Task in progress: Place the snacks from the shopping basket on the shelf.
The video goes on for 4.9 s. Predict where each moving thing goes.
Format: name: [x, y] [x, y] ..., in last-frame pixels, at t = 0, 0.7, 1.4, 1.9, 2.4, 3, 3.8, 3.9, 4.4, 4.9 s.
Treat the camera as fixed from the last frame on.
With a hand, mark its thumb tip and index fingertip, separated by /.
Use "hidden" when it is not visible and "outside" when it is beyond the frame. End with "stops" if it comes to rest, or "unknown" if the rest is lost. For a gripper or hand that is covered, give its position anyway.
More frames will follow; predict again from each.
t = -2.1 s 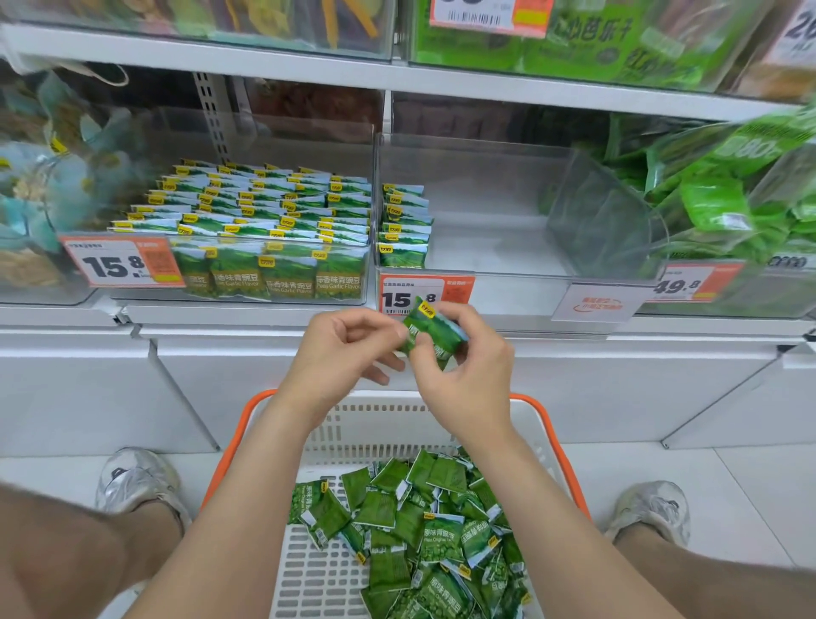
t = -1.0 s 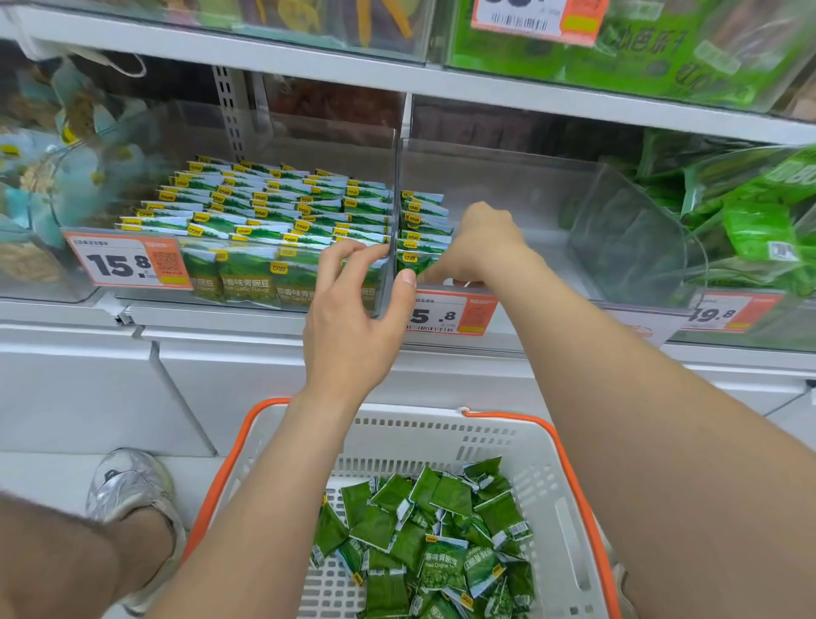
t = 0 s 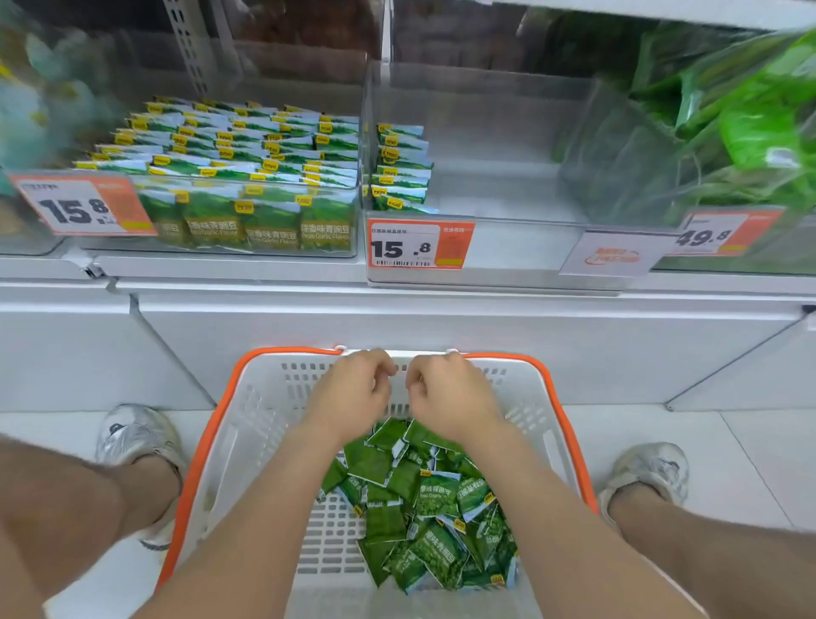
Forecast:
small green pea snack packet: hidden hidden [425, 369] [457, 193] [404, 210] stops
left hand: [382, 372]/[395, 371] [390, 430]/[402, 436] [411, 373]/[403, 359] [361, 224]/[343, 197] [380, 213]/[363, 178] [377, 210]/[361, 177] [376, 220]/[354, 184] [372, 244]/[342, 210] [405, 420]/[419, 424] [401, 488]/[399, 480]
right hand: [421, 379]/[410, 383] [450, 457]/[442, 424] [431, 371]/[426, 359] [456, 203]/[468, 177] [424, 207]/[419, 206] [417, 237]/[440, 244] [426, 151]/[432, 144] [439, 166]/[433, 166] [464, 445]/[455, 444] [452, 477]/[440, 471]

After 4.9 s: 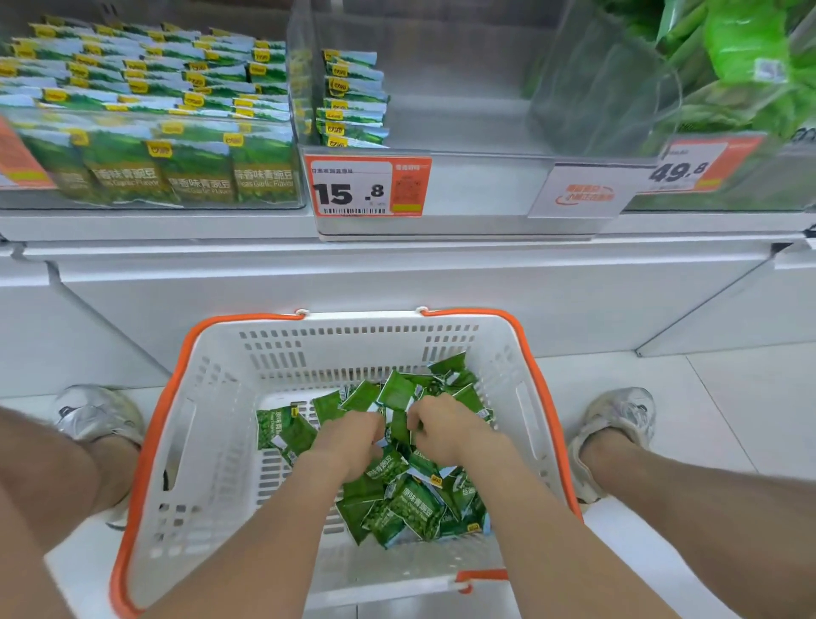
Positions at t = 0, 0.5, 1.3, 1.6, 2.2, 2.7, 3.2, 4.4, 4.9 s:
small green pea snack packet: hidden [379, 375] [375, 70] [348, 127] [347, 146] [352, 143] [352, 143] [352, 143] hidden
small green pea snack packet: hidden hidden hidden hidden hidden hidden hidden [376, 315] [362, 168]
left hand: [376, 448]/[374, 440] [370, 337]/[375, 349] [315, 174]/[279, 97] [330, 193]/[291, 99] [331, 211]/[285, 97] [332, 257]/[337, 245] [381, 431]/[398, 413] [366, 308]/[367, 308] [363, 178]/[330, 148]
right hand: [427, 434]/[415, 429] [372, 388]/[398, 362] [359, 92]/[394, 56] [354, 150]/[377, 125] [376, 137]/[397, 158] [400, 258]/[402, 258] [439, 421]/[436, 429] [374, 328]/[377, 293] [359, 162]/[368, 144]

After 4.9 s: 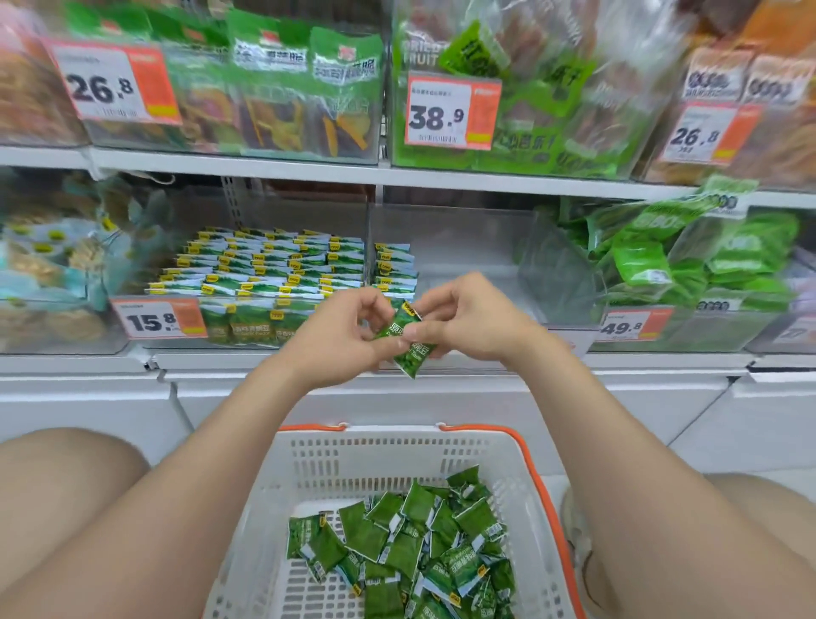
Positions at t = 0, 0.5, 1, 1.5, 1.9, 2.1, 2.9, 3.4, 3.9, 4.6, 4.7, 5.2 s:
small green pea snack packet: [408, 338] [405, 305] [393, 317] [391, 313] [402, 314] stops
small green pea snack packet: hidden hidden hidden hidden hidden hidden hidden hidden [474, 445] [445, 268] [443, 268] [423, 260]
left hand: [408, 343]/[389, 326] [385, 293]/[381, 272] [373, 271]/[377, 249] [377, 271]/[380, 254] [365, 279]/[372, 256] [392, 308]/[391, 301] outside/[453, 607] outside [476, 473]/[476, 425] [406, 276]/[389, 255] [402, 265]/[384, 272] [373, 256]/[381, 251]
right hand: [406, 334]/[410, 320] [402, 312]/[400, 295] [406, 321]/[414, 321] [385, 333]/[405, 309] [418, 287]/[409, 298] [427, 286]/[423, 297] [508, 559]/[505, 565] [501, 536]/[494, 533] [484, 456]/[491, 432] [449, 263]/[462, 262] [449, 262]/[461, 257] [439, 262]/[439, 258]

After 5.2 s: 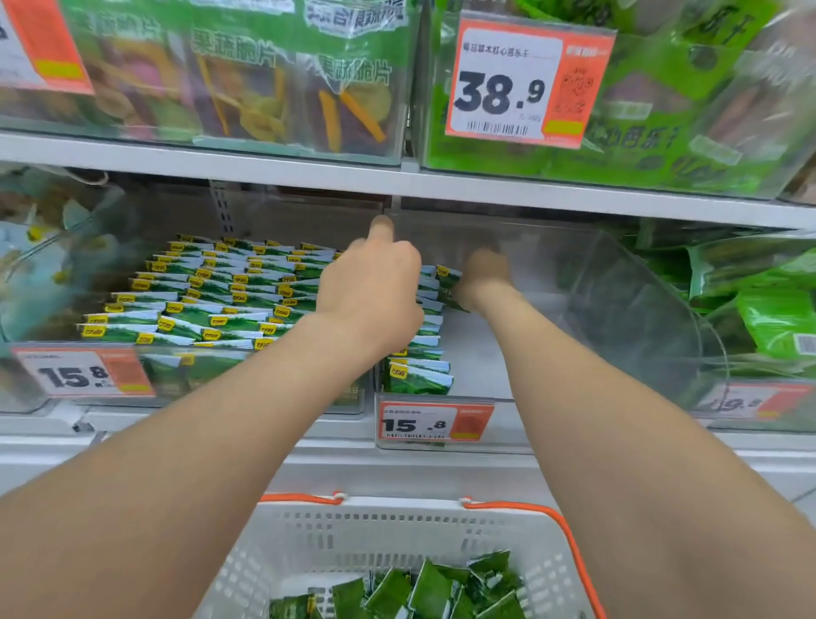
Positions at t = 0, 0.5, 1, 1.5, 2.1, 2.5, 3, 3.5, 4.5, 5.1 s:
small green pea snack packet: hidden hidden hidden hidden [468, 568] [446, 523] [524, 337] [460, 297] stops
left hand: [388, 293]/[398, 285] [400, 310]/[400, 309] [462, 435]/[453, 426] [445, 581]/[444, 568] [407, 549]/[432, 538] [428, 499]/[433, 497] [400, 338]/[412, 302] [394, 342]/[388, 360] [414, 358]/[417, 322] [467, 574]/[457, 567]
right hand: [471, 292]/[471, 286] [465, 295]/[459, 277] [524, 428]/[505, 431] outside/[491, 611] [475, 586]/[471, 554] [453, 511]/[446, 493] [531, 330]/[542, 324] [479, 292]/[498, 270] [518, 307]/[487, 296] outside

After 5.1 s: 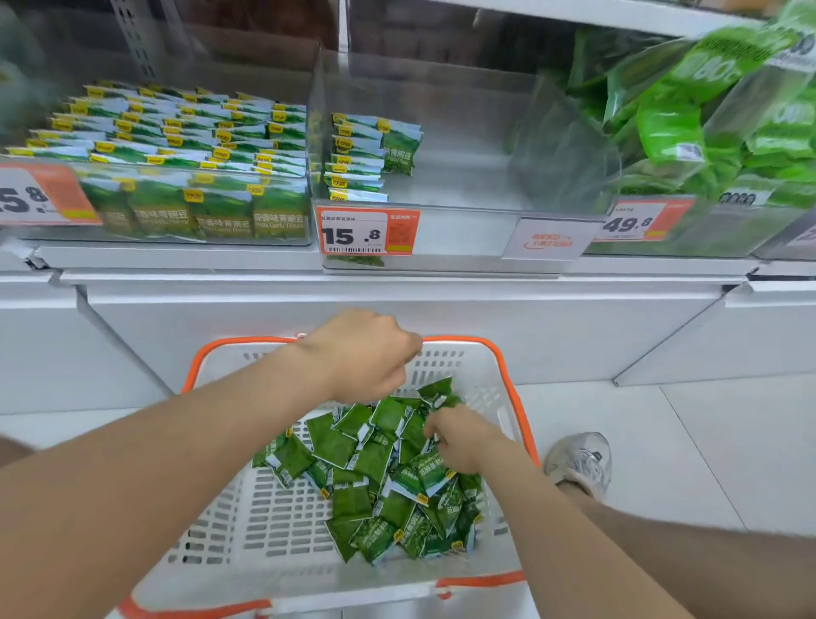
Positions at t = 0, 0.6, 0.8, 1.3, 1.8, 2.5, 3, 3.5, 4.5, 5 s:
small green pea snack packet: hidden hidden [390, 412] [382, 322] [446, 117] [402, 167] [394, 159] [400, 166] stops
left hand: [402, 358]/[396, 357] [384, 370]/[378, 379] [360, 356]/[378, 356] [347, 304]/[356, 305] [337, 139]/[341, 103] [332, 173]/[318, 99] [326, 165]/[306, 99] [324, 322]/[328, 309] [315, 486]/[352, 442] [348, 419]/[339, 389]
right hand: [453, 441]/[429, 434] [432, 478]/[424, 454] [383, 414]/[391, 394] [371, 321]/[377, 305] [416, 110]/[446, 95] [412, 157]/[434, 121] [418, 149]/[405, 155] [376, 323]/[367, 305] [388, 426]/[378, 425] [379, 395]/[367, 383]

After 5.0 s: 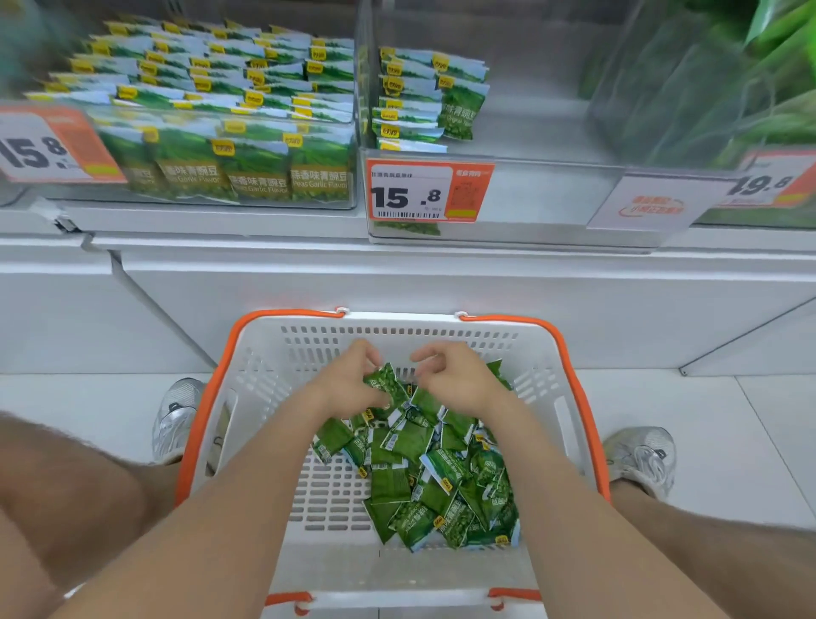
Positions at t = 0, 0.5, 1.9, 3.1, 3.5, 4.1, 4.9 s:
small green pea snack packet: [386, 385] [436, 301] [456, 115] [462, 124] stops
small green pea snack packet: hidden hidden hidden [332, 428] [339, 440] [386, 377] [467, 282]
left hand: [390, 399]/[381, 367] [430, 309]/[415, 281] [410, 118]/[409, 154] [319, 439]/[316, 422] [326, 453]/[346, 434] [394, 363]/[389, 363] [450, 319]/[439, 320]
right hand: [425, 376]/[410, 362] [452, 319]/[454, 288] [483, 108]/[478, 107] [394, 402]/[391, 402] [395, 418]/[392, 421] [413, 395]/[391, 359] [464, 291]/[472, 263]

